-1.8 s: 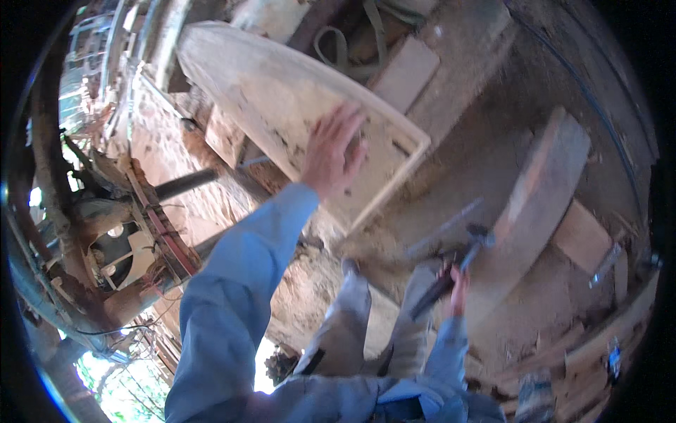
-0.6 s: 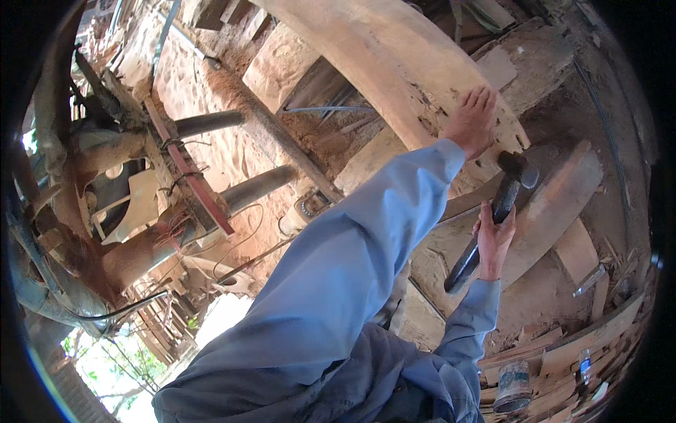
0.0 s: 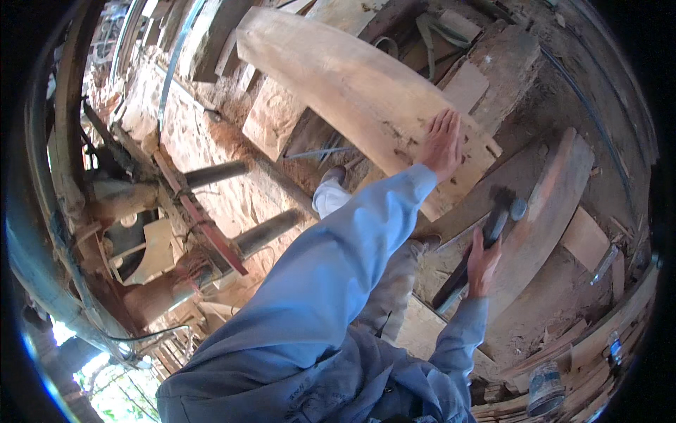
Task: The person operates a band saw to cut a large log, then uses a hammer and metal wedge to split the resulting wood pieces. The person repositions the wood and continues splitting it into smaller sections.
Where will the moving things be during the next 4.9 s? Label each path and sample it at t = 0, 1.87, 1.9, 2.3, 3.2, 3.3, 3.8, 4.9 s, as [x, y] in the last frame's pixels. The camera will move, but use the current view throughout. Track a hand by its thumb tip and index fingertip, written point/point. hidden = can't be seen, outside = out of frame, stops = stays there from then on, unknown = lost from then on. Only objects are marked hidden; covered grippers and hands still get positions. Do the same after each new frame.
black-handled sledge hammer: [481, 245] [410, 241] [409, 241] [383, 253] [389, 240] [393, 240] [394, 237] [395, 312]
long hooked iron log dog: [315, 153] [315, 153] [315, 153] [315, 153] [316, 142] [260, 143] [259, 146] [433, 233]
left hand: [458, 139]/[457, 111] [450, 119]/[452, 102] [451, 118]/[452, 101] [464, 120]/[462, 99] [312, 143]/[312, 140] [271, 130]/[275, 136] [257, 126]/[263, 131] [430, 253]/[433, 237]
right hand: [478, 230]/[482, 233] [413, 230]/[411, 233] [412, 231]/[410, 234] [385, 238]/[383, 242] [385, 230]/[395, 232] [387, 230]/[397, 233] [388, 230]/[394, 230] [403, 308]/[400, 307]

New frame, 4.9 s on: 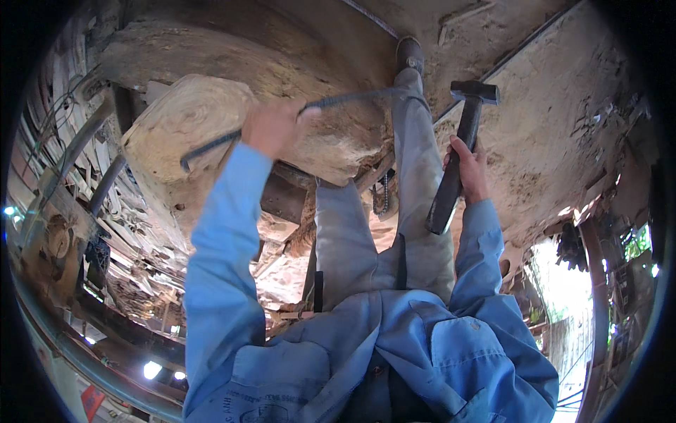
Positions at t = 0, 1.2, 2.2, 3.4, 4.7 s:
black-handled sledge hammer: [459, 151] [392, 167] [568, 167] [369, 152] [283, 138]
left hand: [315, 115]/[298, 109] [321, 129]/[310, 127] [331, 129]/[318, 123] [321, 123]/[319, 122] [302, 113]/[303, 106]
right hand: [452, 138]/[455, 139] [381, 157]/[385, 158] [564, 100]/[542, 82] [363, 156]/[363, 154] [279, 136]/[291, 118]

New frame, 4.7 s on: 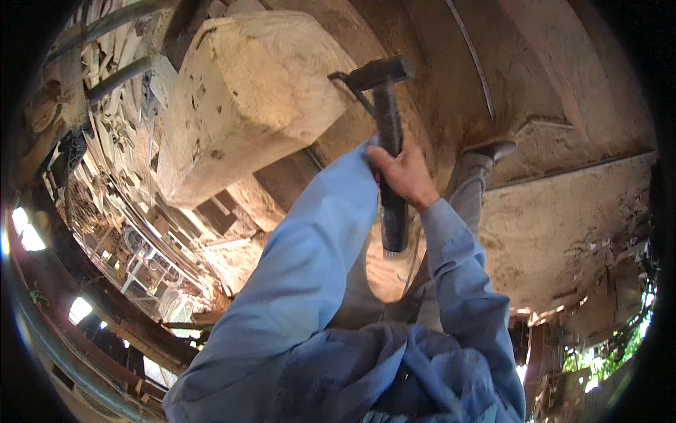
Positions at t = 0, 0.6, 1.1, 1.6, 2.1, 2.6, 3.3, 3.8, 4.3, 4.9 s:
black-handled sledge hammer: [390, 148] [457, 192] [410, 168] [416, 149] [205, 176] [161, 166] [149, 137] [149, 130] [149, 123] [167, 135]
long hooked iron log dog: [375, 114] [394, 145] stops
shorter hooked iron log dog: hidden hidden hidden [231, 168] [231, 168] [231, 168] [231, 168] [234, 162] [217, 174] [233, 215]
left hand: [384, 126]/[390, 120] [386, 181]/[384, 169] [336, 186]/[340, 186] [341, 171]/[346, 172] [276, 189]/[277, 185] [257, 212]/[257, 209] [240, 177]/[244, 176] [243, 161]/[247, 163] [224, 174]/[225, 173] [249, 212]/[251, 207]
right hand: [393, 145]/[406, 133] [446, 199]/[456, 194] [403, 172]/[410, 163] [411, 160]/[417, 145] [217, 196]/[208, 168] [162, 173]/[150, 161] [165, 145]/[155, 127] [170, 136]/[156, 115] [176, 132]/[157, 108] [174, 140]/[159, 124]

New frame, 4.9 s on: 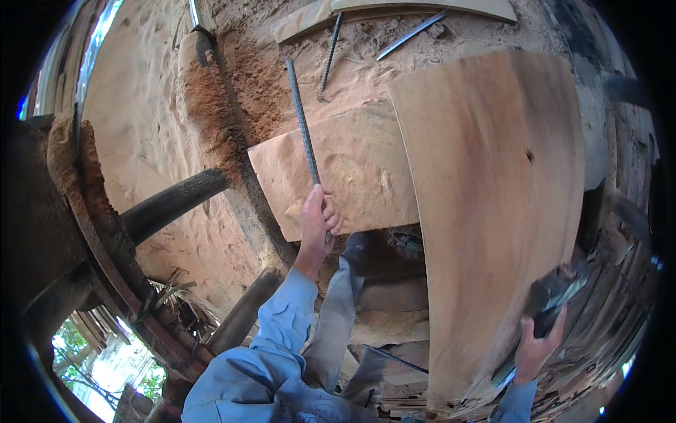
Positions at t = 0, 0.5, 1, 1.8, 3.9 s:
black-handled sledge hammer: [539, 323] [540, 317] [546, 327] [542, 333] [532, 338]
shorter hooked iron log dog: [308, 148] [281, 110] [331, 46] [305, 100] [394, 243]
left hand: [318, 195]/[329, 198] [281, 135]/[282, 145] [321, 47]/[320, 57] [285, 107]/[288, 117] [379, 276]/[379, 270]
right hand: [528, 321]/[561, 303] [535, 310]/[560, 289] [534, 326]/[564, 314] [538, 328]/[566, 317] [549, 302]/[566, 282]

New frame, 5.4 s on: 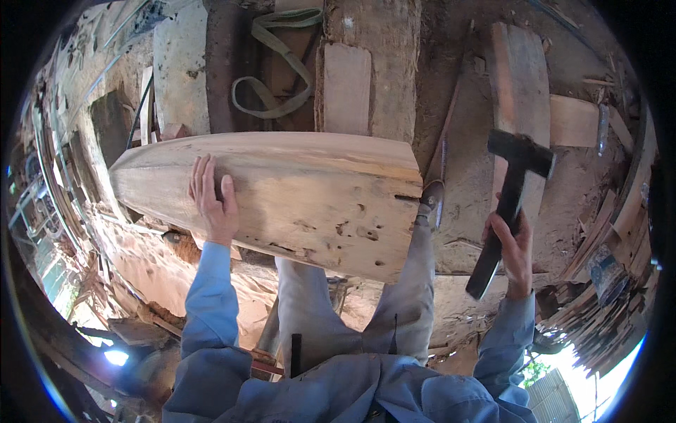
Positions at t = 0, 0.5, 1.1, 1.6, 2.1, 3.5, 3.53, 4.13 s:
black-handled sledge hammer: [504, 211] [466, 184] [414, 149] [427, 161] [442, 168] [462, 220] [463, 219] [495, 206]
shorter hooked iron log dog: [306, 55] [306, 55] [306, 55] [306, 55] [300, 65] [437, 136] [434, 133] [431, 119]
left hand: [226, 178]/[212, 159] [233, 185]/[217, 164] [240, 86]/[238, 89] [284, 98]/[281, 99] [297, 94]/[292, 88] [405, 126]/[400, 146] [403, 126]/[398, 146] [399, 120]/[398, 139]
right hand: [495, 219]/[499, 209] [451, 168]/[461, 166] [409, 154]/[422, 149] [415, 171]/[428, 164] [439, 179]/[442, 184] [462, 220]/[457, 214] [464, 218]/[459, 212] [494, 200]/[490, 199]

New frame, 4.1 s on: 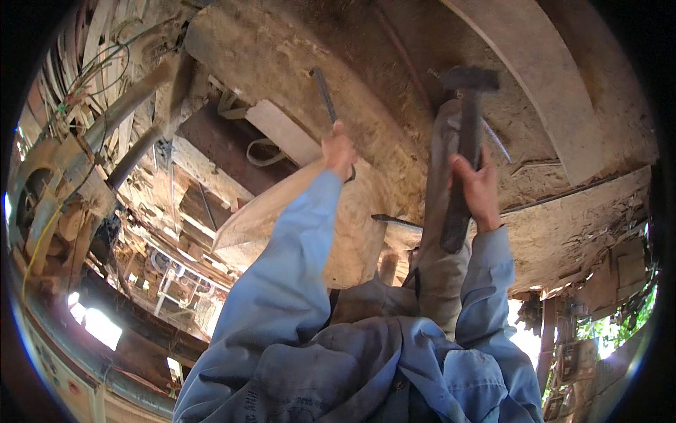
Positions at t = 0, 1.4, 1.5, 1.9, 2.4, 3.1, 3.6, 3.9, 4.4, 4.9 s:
black-handled sledge hammer: [466, 157] [468, 172] [440, 192] [553, 241] [415, 228] [450, 222] [440, 210] [496, 68] [534, 156] [622, 142]
shorter hooked iron log dog: [334, 121] [327, 123] [326, 124] [325, 125] [324, 125] [326, 126] [329, 127] [332, 125] [338, 116] [348, 119]
left hand: [336, 122]/[347, 137] [334, 111]/[326, 113] [331, 112]/[323, 110] [331, 115]/[318, 113] [329, 119]/[313, 110] [333, 121]/[314, 109] [340, 130]/[320, 121] [349, 140]/[330, 136] [359, 132]/[331, 127] [321, 251]/[335, 249]
right hand: [453, 155]/[459, 148] [452, 153]/[455, 145] [423, 175]/[432, 170] [554, 197]/[550, 187] [414, 225]/[415, 232] [440, 227]/[438, 237] [430, 199]/[430, 196] [470, 50]/[466, 60] [523, 164]/[524, 163] [611, 116]/[613, 131]

